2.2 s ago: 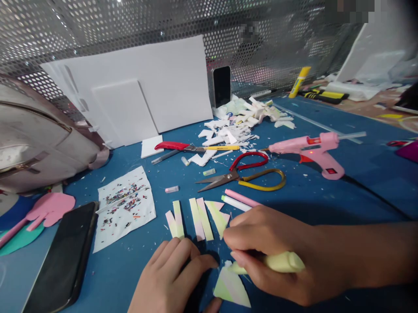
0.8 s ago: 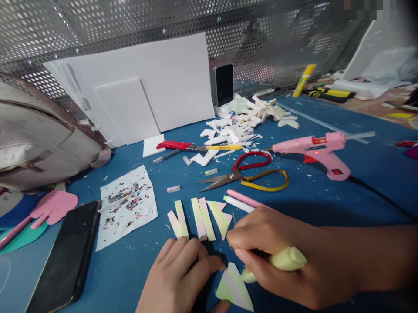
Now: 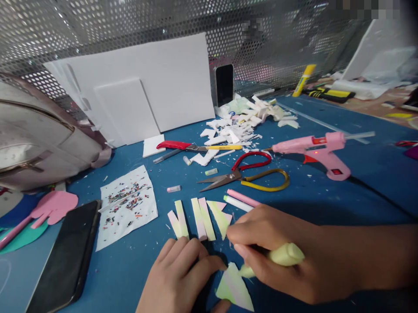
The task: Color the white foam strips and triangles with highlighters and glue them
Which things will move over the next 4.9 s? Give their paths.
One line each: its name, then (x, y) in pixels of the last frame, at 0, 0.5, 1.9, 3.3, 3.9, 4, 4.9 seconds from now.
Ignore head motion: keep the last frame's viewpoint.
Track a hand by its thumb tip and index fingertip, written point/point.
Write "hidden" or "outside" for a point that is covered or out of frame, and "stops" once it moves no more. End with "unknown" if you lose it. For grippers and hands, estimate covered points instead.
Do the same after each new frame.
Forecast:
left hand: (224, 295)/(223, 266) (224, 295)/(223, 266) (227, 296)/(225, 266) (228, 298)/(225, 265) (228, 303)/(226, 267) (227, 300)/(226, 266) (229, 300)/(226, 267)

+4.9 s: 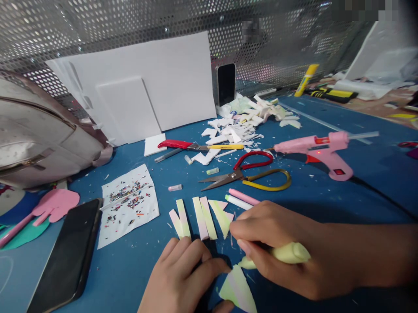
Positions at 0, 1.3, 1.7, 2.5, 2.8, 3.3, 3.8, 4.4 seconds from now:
yellow highlighter: (274, 256) (291, 296) (284, 283) (286, 273) (279, 265) (284, 275) (277, 261) (301, 217)
yellow-green foam triangle with pink center stripe: (237, 290) (237, 292) (237, 291) (237, 290) (237, 290) (237, 291) (238, 291) (160, 255)
left hand: (231, 298)/(228, 265) (230, 299)/(228, 265) (228, 300)/(227, 268) (229, 301)/(228, 267) (230, 302)/(228, 266) (229, 303)/(228, 265) (229, 301)/(228, 266) (155, 264)/(151, 242)
right hand: (247, 258)/(265, 260) (255, 285)/(272, 288) (257, 289)/(277, 290) (253, 276)/(276, 280) (252, 270)/(275, 274) (251, 271)/(275, 274) (247, 264)/(267, 261) (265, 201)/(283, 227)

